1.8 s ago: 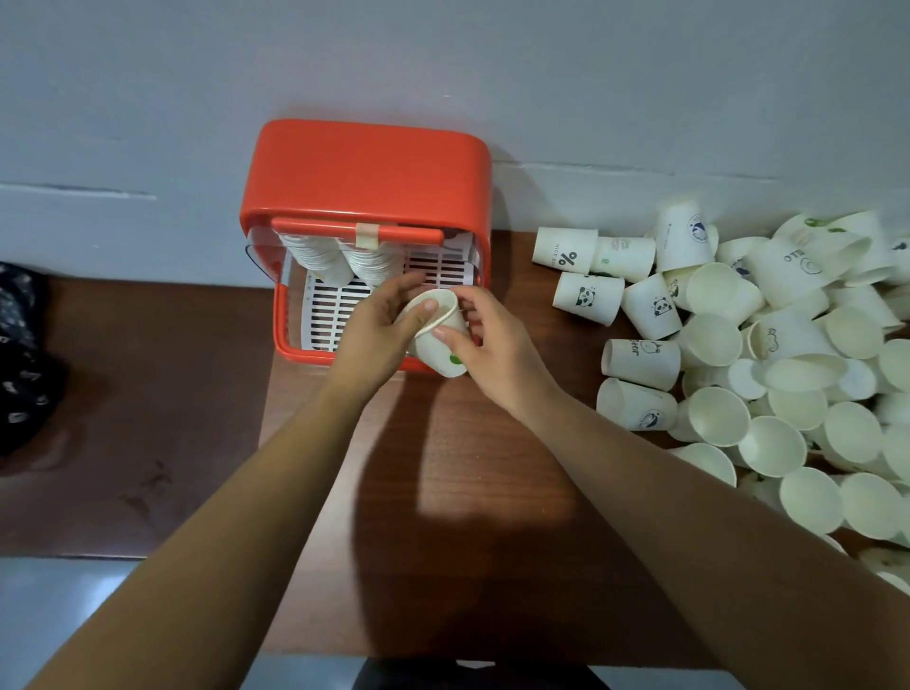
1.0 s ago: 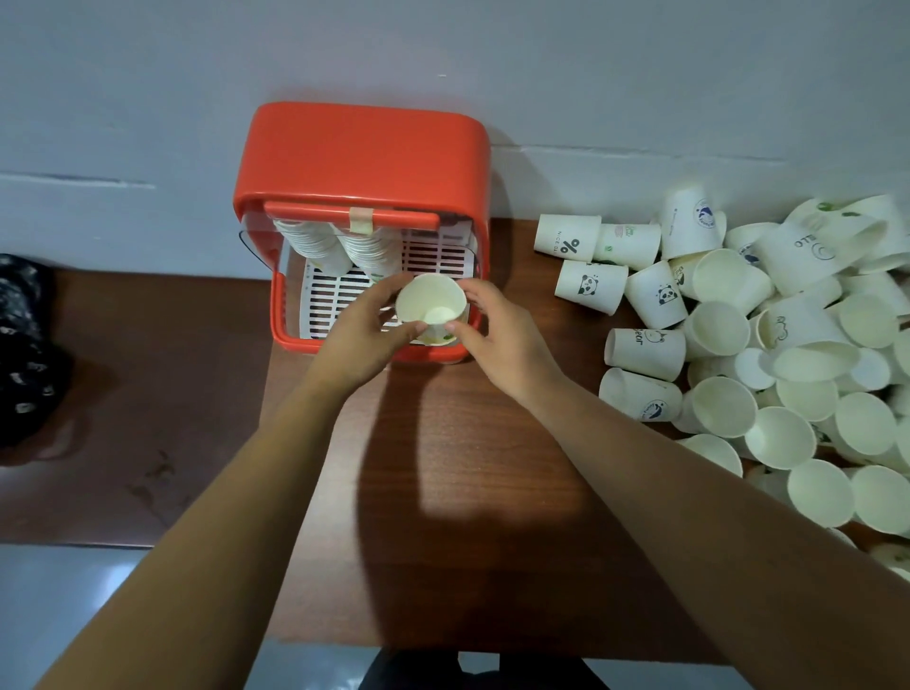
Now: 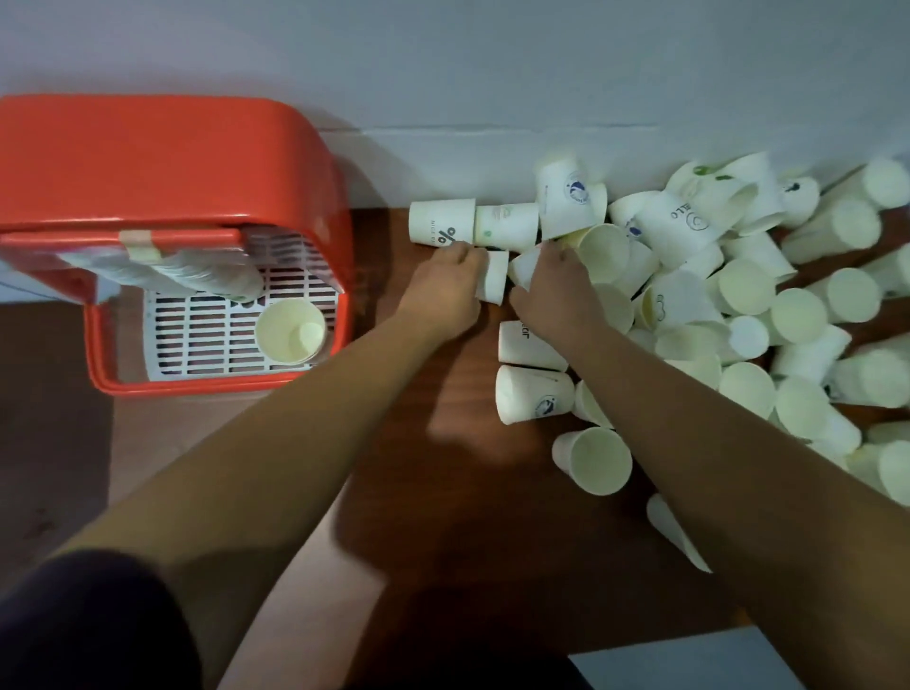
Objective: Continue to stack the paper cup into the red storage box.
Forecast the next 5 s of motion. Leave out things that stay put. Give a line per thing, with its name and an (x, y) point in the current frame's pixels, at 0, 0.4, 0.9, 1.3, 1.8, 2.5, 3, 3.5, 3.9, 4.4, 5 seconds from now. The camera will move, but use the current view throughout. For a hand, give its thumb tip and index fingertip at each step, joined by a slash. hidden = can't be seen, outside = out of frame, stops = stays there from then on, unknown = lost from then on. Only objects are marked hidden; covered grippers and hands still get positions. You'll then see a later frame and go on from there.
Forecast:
paper cup with panda print: (486, 275) (460, 285) (362, 342) (202, 325) (250, 328) hidden hidden hidden hidden hidden hidden
white paper cup with small black print: (528, 266) (489, 267) (457, 340) (355, 323) (344, 337) (253, 342) (276, 333) stops
paper cup with bear drawing and lettering: (529, 346) (529, 346) (529, 346) (529, 346) (529, 346) (529, 346) (529, 346) (506, 334) (503, 318) (495, 326) (407, 341)
paper cup with round blue logo: (533, 394) (533, 394) (533, 394) (533, 394) (533, 394) (533, 394) (533, 394) (533, 394) (529, 380) (537, 386) (278, 409)
left hand: (464, 296)/(475, 257) (461, 319)/(440, 269) (387, 355)/(341, 286) (242, 369)/(183, 293) (273, 365)/(241, 286) (216, 322)/(240, 303) (241, 358)/(231, 330) (504, 416)/(470, 348) (506, 411)/(483, 375) (518, 406)/(504, 392) (258, 398)/(237, 397)
right hand: (520, 290)/(543, 258) (480, 281)/(482, 244) (418, 336)/(439, 298) (344, 308)/(384, 238) (343, 319)/(394, 261) (249, 382)/(268, 298) (322, 354)/(331, 297) (533, 329)/(504, 288) (517, 337)/(510, 288) (504, 352)/(514, 299) (410, 365)/(435, 304)

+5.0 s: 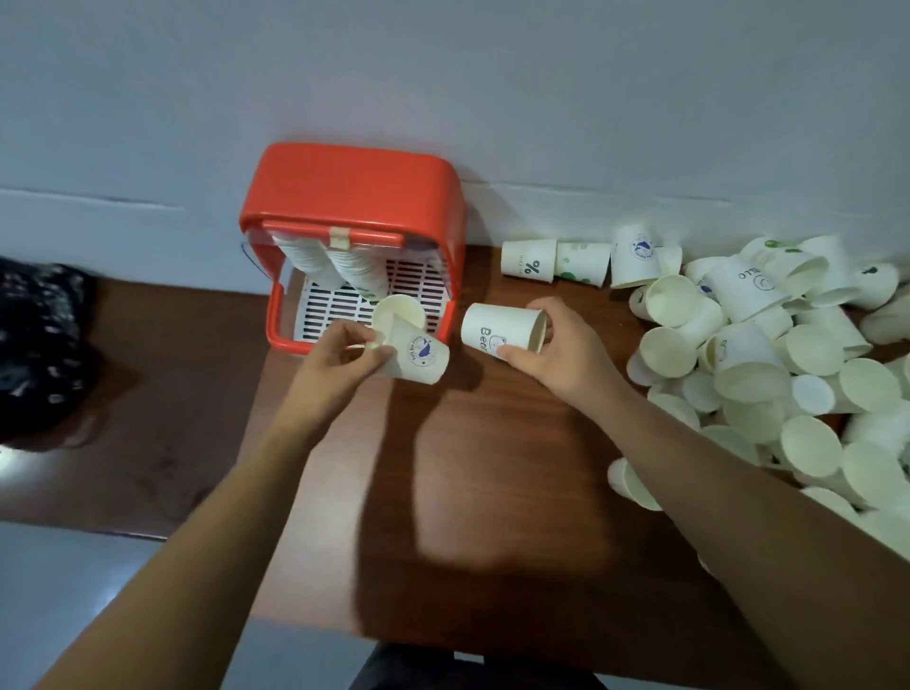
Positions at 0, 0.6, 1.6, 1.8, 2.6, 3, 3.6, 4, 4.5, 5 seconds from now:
paper cup with bear drawing and lettering: (503, 330) (463, 314) (390, 313) (393, 319) (393, 319) (393, 319) (393, 319) (393, 319) hidden hidden
paper cup with round blue logo: (412, 351) (394, 315) hidden hidden hidden hidden hidden hidden hidden hidden
paper cup with percent sign: (529, 260) (529, 260) (529, 260) (529, 260) (538, 258) (524, 289) (393, 304) (369, 297) (398, 324) hidden
paper cup with round blue logo: (634, 256) (634, 256) (634, 256) (634, 256) (630, 252) (615, 246) (521, 319) (478, 333) (435, 309) (391, 317)
left hand: (393, 350)/(376, 348) (408, 343)/(392, 290) (375, 334)/(376, 301) (349, 314)/(342, 303) (532, 291)/(525, 233) (516, 311)/(508, 276) (411, 338)/(377, 280) (381, 327)/(351, 268) (400, 356)/(398, 297) (356, 303)/(364, 279)
right hand: (501, 352)/(527, 311) (470, 334)/(490, 275) (380, 344)/(407, 284) (412, 335)/(432, 293) (619, 272)/(648, 253) (609, 268)/(634, 236) (524, 323)/(542, 301) (471, 340)/(505, 316) (428, 323)/(471, 278) (384, 341)/(396, 286)

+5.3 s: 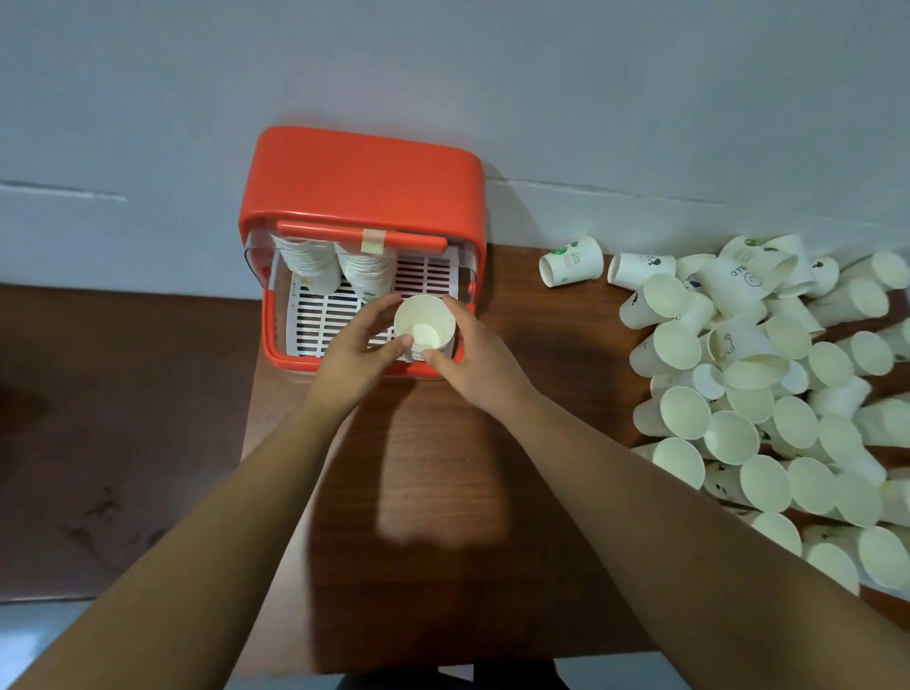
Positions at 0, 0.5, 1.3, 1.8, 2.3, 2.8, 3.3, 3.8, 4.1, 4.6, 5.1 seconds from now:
white paper cup: (671, 464) (673, 465) (675, 468) (634, 471) (418, 352) (432, 314) hidden hidden hidden hidden hidden
white paper cup with dark logo: (758, 484) (758, 484) (759, 481) (747, 475) (569, 391) (520, 329) (424, 320) stops
white paper cup with dark mark: (655, 300) (655, 300) (655, 300) (655, 300) (655, 300) (655, 300) (655, 300) (655, 300) (655, 300) (648, 298) (640, 285)
left hand: (410, 339)/(402, 301) (497, 427)/(491, 405) (685, 498)/(655, 450) (647, 499)/(613, 432) (450, 380)/(389, 308) (438, 348)/(417, 281) (388, 342)/(385, 294) (401, 342)/(389, 303) (535, 369)/(534, 349) (604, 285)/(581, 243) (608, 284)/(573, 238)
right hand: (424, 351)/(442, 294) (640, 437)/(654, 400) (746, 507)/(785, 467) (744, 504)/(778, 458) (563, 424)/(594, 357) (508, 351)/(546, 293) (417, 356)/(436, 293) (444, 337)/(456, 294) (621, 318)/(636, 284) (652, 313)/(676, 282) (654, 304)/(671, 262)

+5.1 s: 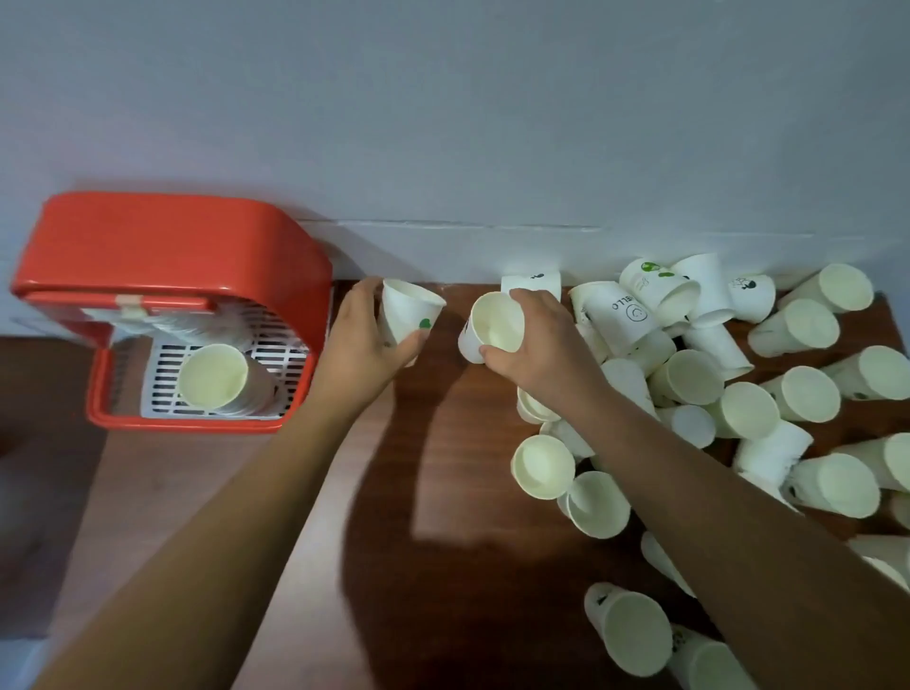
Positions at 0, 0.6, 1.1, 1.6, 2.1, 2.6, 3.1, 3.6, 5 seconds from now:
paper cup with green spots: (408, 316) (153, 366) (208, 385) hidden hidden hidden hidden hidden hidden
white paper cup with dark mark: (491, 326) (285, 366) (222, 358) (209, 377) (214, 380) (214, 380) (214, 380) (214, 380) hidden
paper cup with dark emblem: (530, 285) (530, 285) (530, 285) (530, 285) (530, 285) (519, 346) (459, 325) (300, 398) hidden
white paper cup with small print: (533, 405) (533, 405) (533, 405) (533, 405) (533, 405) (532, 393) (510, 383) (369, 408) (215, 376)
left hand: (423, 332)/(387, 282) (170, 400)/(108, 337) (208, 425)/(192, 359) (186, 407)/(183, 360) (309, 440)/(314, 412) (494, 356)/(513, 310) (465, 361)/(443, 293) (318, 430)/(283, 355) (199, 415)/(207, 366)
right hand: (483, 352)/(513, 301) (264, 401)/(297, 326) (193, 384)/(241, 321) (216, 407)/(217, 339) (420, 416)/(435, 361) (524, 415)/(545, 355) (503, 407)/(528, 346) (339, 441)/(361, 362) (174, 421)/(204, 340)

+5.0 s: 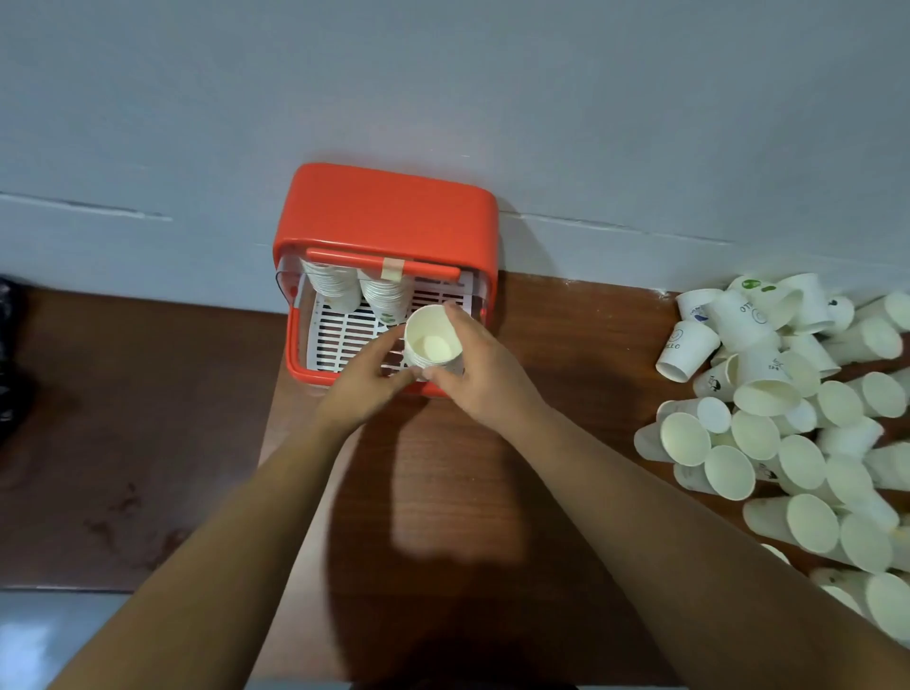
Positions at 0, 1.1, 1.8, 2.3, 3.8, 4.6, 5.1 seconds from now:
white paper cup with small print: (434, 339) (443, 298) hidden hidden hidden hidden hidden
white paper cup: (675, 440) (675, 440) (675, 440) (687, 440) (310, 329) (314, 343) hidden
white paper cup: (721, 471) (721, 471) (721, 470) (722, 470) (429, 390) (344, 323) (333, 344)
left hand: (423, 371)/(417, 330) (429, 323)/(425, 290) (547, 402)/(551, 395) (686, 480)/(679, 407) (341, 354)/(307, 313) (280, 328)/(283, 318) (312, 365)/(312, 317)
right hand: (426, 372)/(447, 305) (443, 312)/(457, 295) (673, 427)/(688, 397) (707, 495)/(753, 457) (401, 419)/(450, 371) (323, 347)/(360, 299) (330, 367)/(339, 326)

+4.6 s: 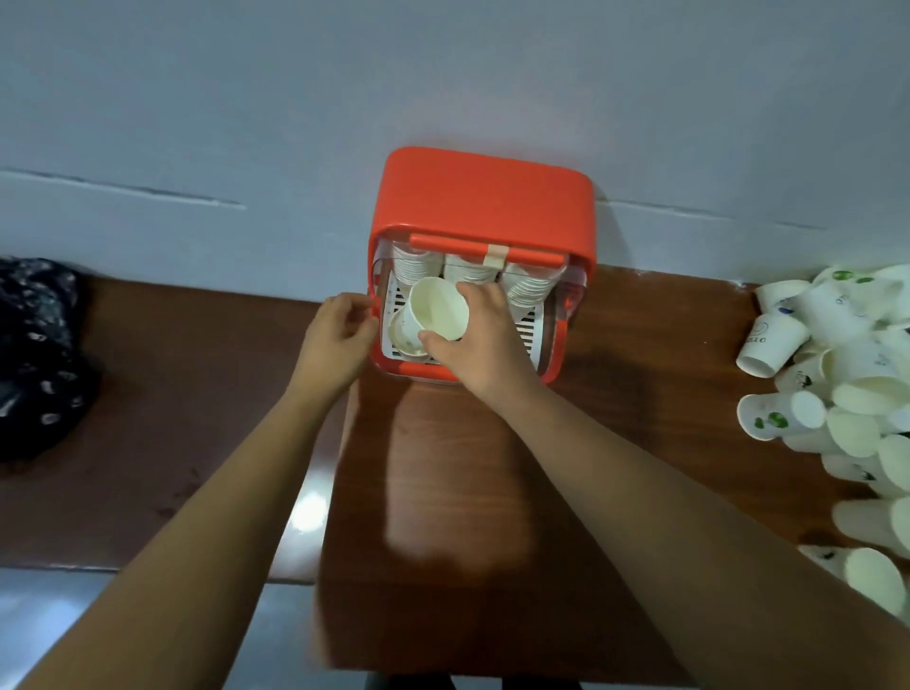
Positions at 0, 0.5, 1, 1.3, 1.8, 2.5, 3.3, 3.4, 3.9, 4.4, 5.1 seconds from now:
white paper cup: (434, 313) (412, 335) (400, 335) (400, 335) (400, 335) (400, 335) hidden hidden hidden hidden hidden
paper cup with green leaves: (779, 414) (779, 414) (779, 414) (779, 414) (785, 411) (656, 368) (398, 345) (397, 330) (408, 323) hidden hidden
paper cup with gray line drawing: (867, 377) (867, 377) (867, 377) (867, 377) (879, 371) (824, 363) (469, 323) (449, 307) (418, 303) (400, 328) (413, 340)
left hand: (373, 317)/(374, 307) (398, 355)/(396, 307) (472, 378)/(469, 353) (640, 418)/(640, 392) (832, 450)/(809, 385) (689, 385)/(661, 358) (420, 384)/(406, 319) (417, 369)/(399, 306) (406, 348)/(396, 295) (391, 355)/(384, 311) (505, 451)/(504, 423)
right hand: (424, 337)/(457, 288) (417, 357)/(424, 316) (578, 395)/(594, 359) (805, 446)/(831, 415) (881, 382)/outside (827, 380)/(854, 352) (482, 316)/(479, 277) (451, 308)/(454, 255) (401, 345)/(429, 271) (411, 360)/(414, 296) (633, 472)/(650, 438)

